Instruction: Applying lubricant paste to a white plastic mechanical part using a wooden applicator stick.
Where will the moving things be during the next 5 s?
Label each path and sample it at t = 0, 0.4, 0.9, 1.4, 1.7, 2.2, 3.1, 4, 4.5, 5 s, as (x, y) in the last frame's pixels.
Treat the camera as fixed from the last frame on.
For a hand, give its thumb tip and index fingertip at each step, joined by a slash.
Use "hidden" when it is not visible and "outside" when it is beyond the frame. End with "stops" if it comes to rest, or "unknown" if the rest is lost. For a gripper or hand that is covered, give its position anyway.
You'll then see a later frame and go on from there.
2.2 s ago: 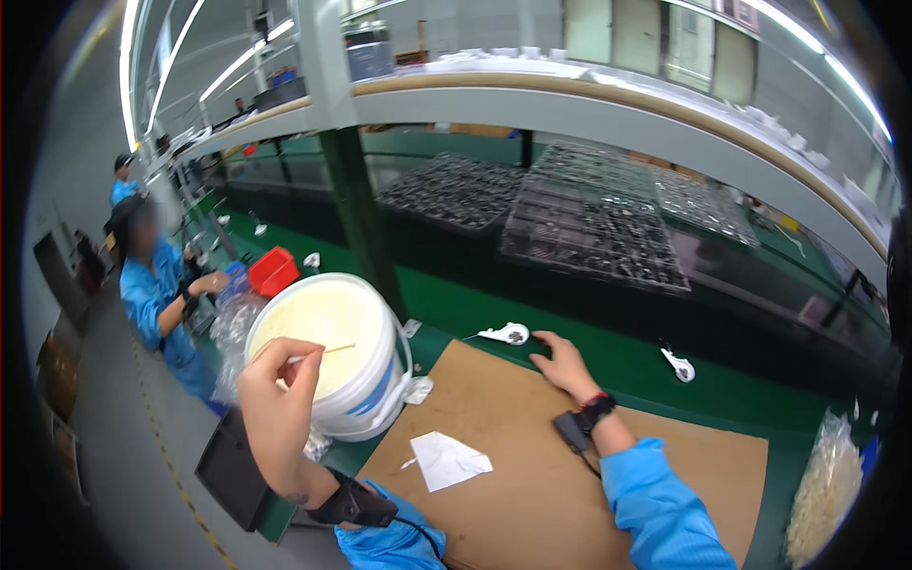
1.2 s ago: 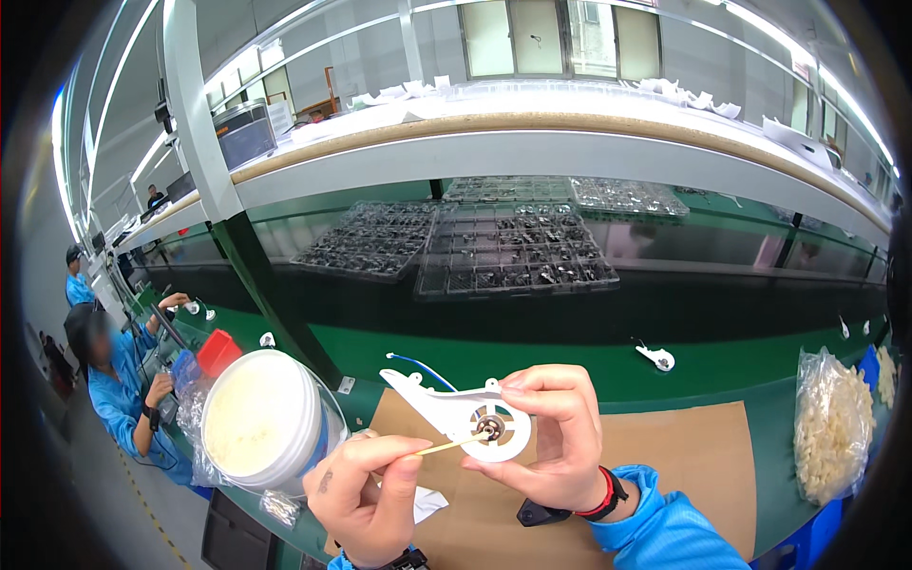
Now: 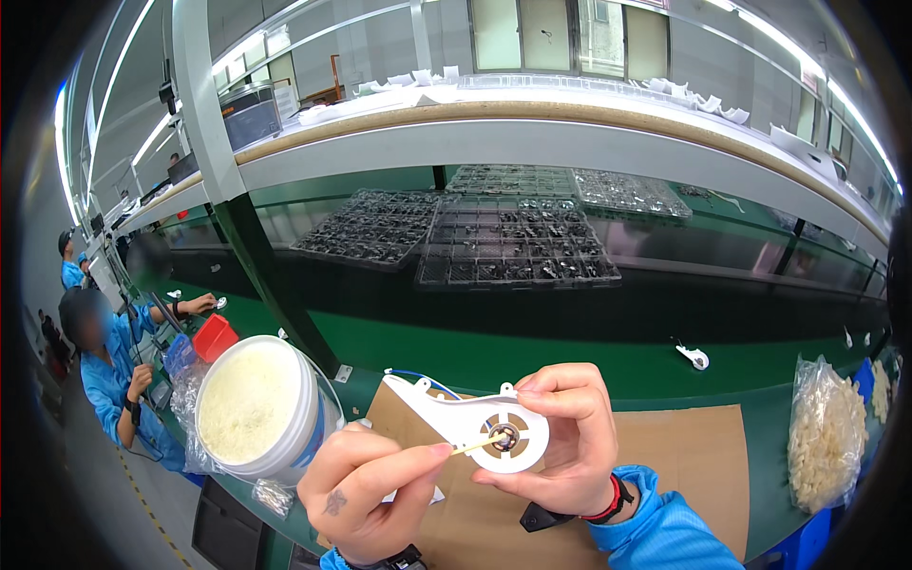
wooden applicator stick: (473, 446) (455, 448) (321, 411) (232, 378) (232, 373) (227, 357) (267, 361) (224, 379) (228, 413) (236, 420)
white plastic part with wire: (480, 425) (443, 417) (505, 337) (581, 366) (674, 374) stops
left hand: (436, 453)/(430, 446) (417, 453)/(404, 454) (303, 429)/(290, 417) (214, 394)/(223, 389) (211, 391)/(226, 389) (216, 382)/(228, 388) (237, 394)/(247, 392) (240, 420)/(225, 390) (205, 425)/(207, 421) (220, 425)/(221, 421)
right hand: (471, 474)/(517, 397) (466, 450)/(508, 379) (524, 342)/(536, 321) (583, 368)/(599, 348) (557, 368)/(562, 356) (543, 369)/(541, 381) (549, 375)/(545, 398) (530, 373)/(514, 384) (530, 376)/(516, 379) (526, 369)/(518, 377)

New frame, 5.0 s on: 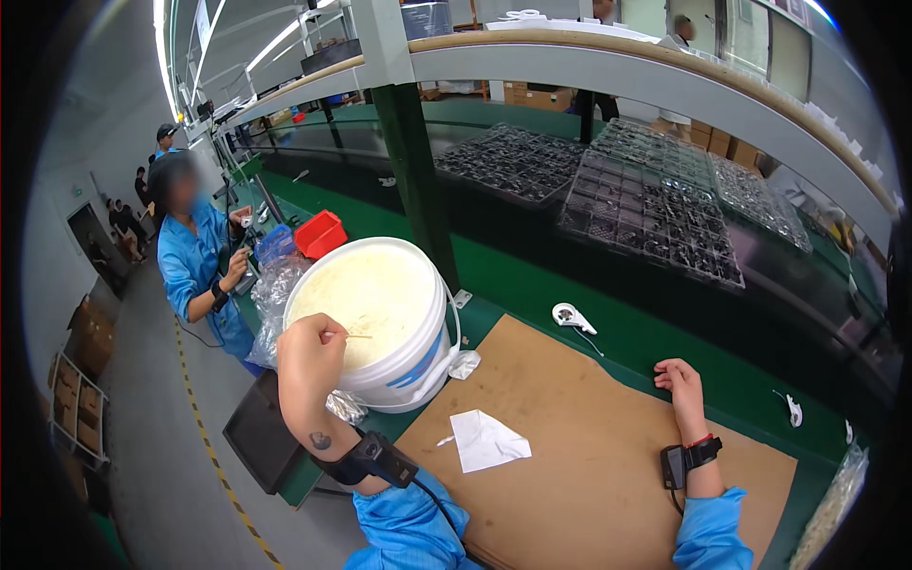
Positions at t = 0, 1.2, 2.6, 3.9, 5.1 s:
wooden applicator stick: (356, 336) (375, 320) (641, 403) (663, 410) (667, 413)
white plastic part with wire: (571, 318) (571, 318) (730, 392) (789, 401) (810, 396)
left hand: (334, 337)/(335, 332) (348, 327)/(350, 324) (603, 392)/(595, 394) (628, 412)/(639, 400) (627, 417)/(645, 405)
right hand: (670, 362)/(659, 367) (672, 361)/(666, 361) (721, 407)/(742, 374) (717, 434)/(747, 397) (714, 439)/(745, 399)

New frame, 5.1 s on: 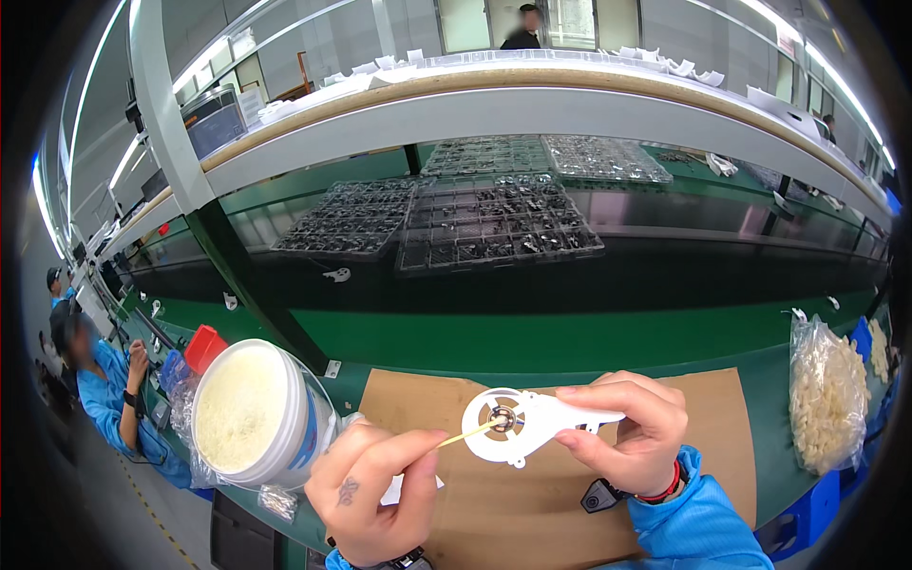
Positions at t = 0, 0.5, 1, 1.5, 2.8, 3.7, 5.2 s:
wooden applicator stick: (466, 435) (459, 426) (323, 415) (240, 409) (255, 414) (245, 396) (270, 379)
white plastic part with wire: (530, 420) (534, 412) (568, 341) (557, 342) (731, 328) stops
white plastic part with wire: (338, 275) (338, 275) (338, 275) (338, 275) (338, 275) (338, 275) (313, 340)
left hand: (428, 449)/(431, 437) (406, 450)/(410, 436) (296, 429)/(291, 410) (227, 419)/(229, 416) (240, 420)/(240, 417) (224, 414)/(227, 413) (249, 398)/(251, 392)
right hand: (552, 434)/(562, 389) (548, 426)/(554, 385) (551, 333)/(553, 327) (573, 317)/(573, 311) (540, 334)/(537, 337) (472, 331)/(473, 307) (422, 323)/(414, 320)

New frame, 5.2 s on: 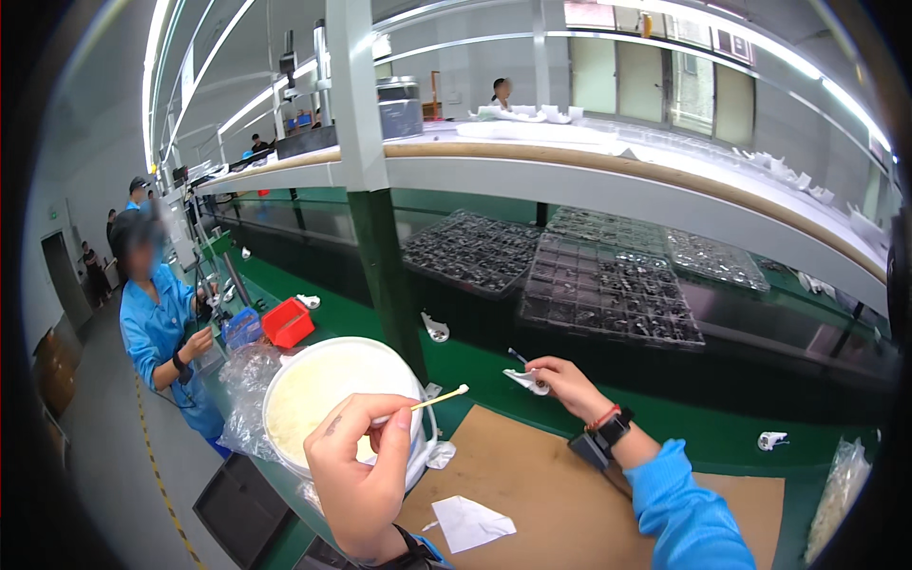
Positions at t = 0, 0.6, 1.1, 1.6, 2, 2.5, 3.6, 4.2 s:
wooden applicator stick: (433, 400) (599, 466) (649, 502) (659, 495) (659, 498) (664, 500) (656, 503) (658, 506)
white plastic part with wire: (529, 380) hidden (852, 417) (819, 429) (828, 425) (820, 426) (798, 441) (774, 453)
left hand: (399, 414)/(404, 408) (554, 484)/(558, 480) (619, 506)/(610, 501) (633, 503)/(634, 497) (629, 508)/(637, 498) (635, 502)/(648, 498) (630, 508)/(628, 504) (629, 507)/(635, 500)
right hand: (537, 375)/(528, 369) (645, 477)/(646, 404) (652, 500)/(676, 420) (644, 516)/(685, 436) (652, 510)/(697, 433) (649, 509)/(694, 435) (649, 516)/(696, 438) (643, 522)/(693, 441)

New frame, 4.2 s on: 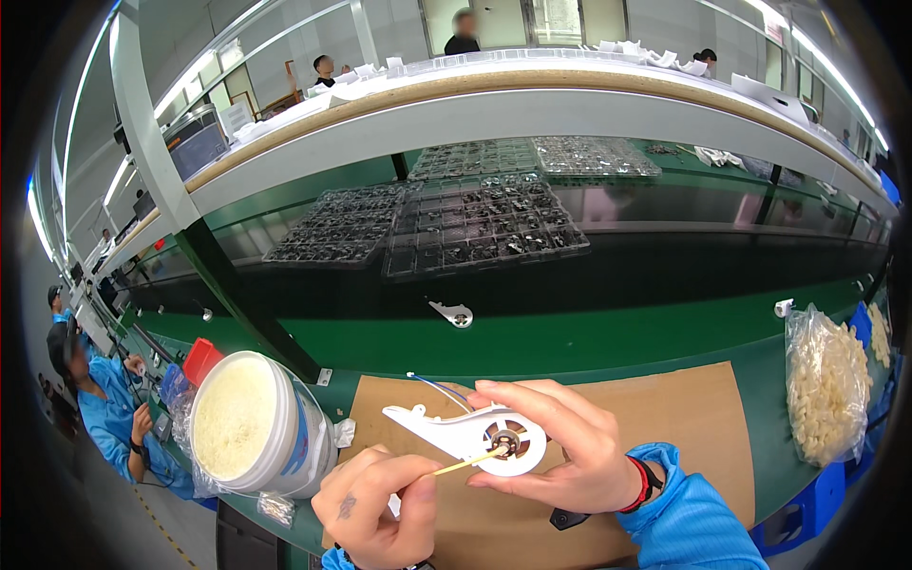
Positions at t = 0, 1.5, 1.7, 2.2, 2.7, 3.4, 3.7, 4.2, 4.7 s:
wooden applicator stick: (467, 463) (283, 432) (287, 425) (377, 426) (416, 428) (459, 438) stops
white plastic part with wire: (477, 435) (597, 311) (560, 315) (547, 326) stops
white plastic part with wire: (455, 313) (455, 313) (455, 313) (498, 302) (404, 357) (462, 410) (461, 404) (445, 392) (426, 382)
left hand: (429, 467)/(427, 460) (257, 438)/(275, 440) (246, 430)/(262, 432) (334, 439)/(339, 442) (380, 432)/(381, 439) (422, 440)/(422, 439) (424, 446)/(423, 443) (420, 449)/(423, 444) (430, 446)/(430, 438)
right hand: (475, 478)/(485, 384) (561, 331)/(575, 310) (567, 331)/(580, 304) (526, 316)/(530, 291) (471, 388)/(466, 318) (487, 450)/(494, 370) stops

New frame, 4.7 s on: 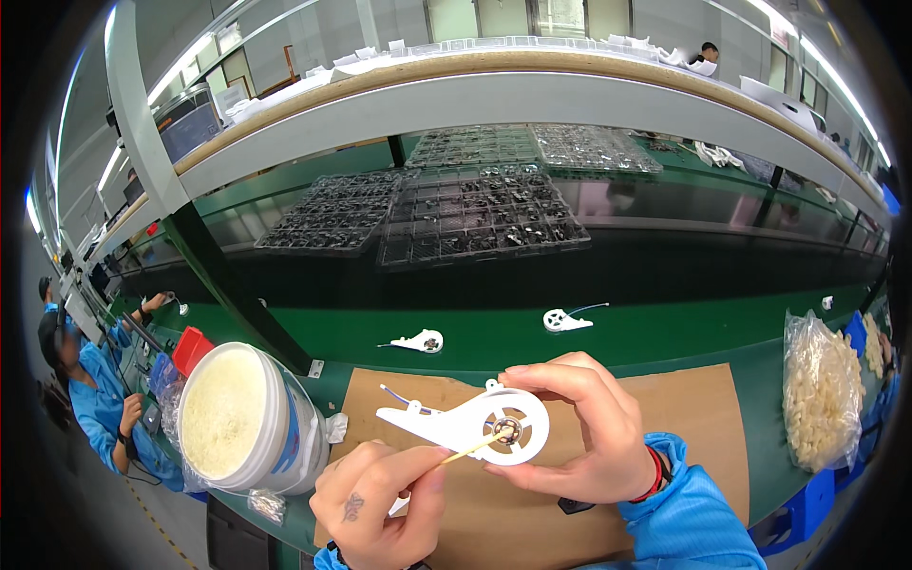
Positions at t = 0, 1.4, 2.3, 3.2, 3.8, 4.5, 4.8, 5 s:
wooden applicator stick: (472, 449) (315, 428) (466, 446) (478, 445) (365, 427) (224, 440) (229, 432) (231, 432)
white plastic part with wire: (479, 425) (529, 308) (633, 321) stops
white plastic part with wire: (420, 342) (420, 342) (480, 413) (498, 414) (498, 311) (556, 316) stops
left hand: (437, 457)/(438, 450) (281, 456)/(277, 443) (426, 466)/(424, 457) (437, 462)/(429, 449) (334, 454)/(327, 439) (212, 446)/(210, 440) (218, 438)/(217, 433) (219, 437)/(218, 432)
right hand: (492, 459)/(515, 372) (527, 333)/(529, 297) (494, 442)/(518, 356) (501, 454)/(527, 364) (511, 343)/(525, 288) (560, 323)/(566, 300) (561, 313)/(565, 295) (559, 312)/(562, 295)

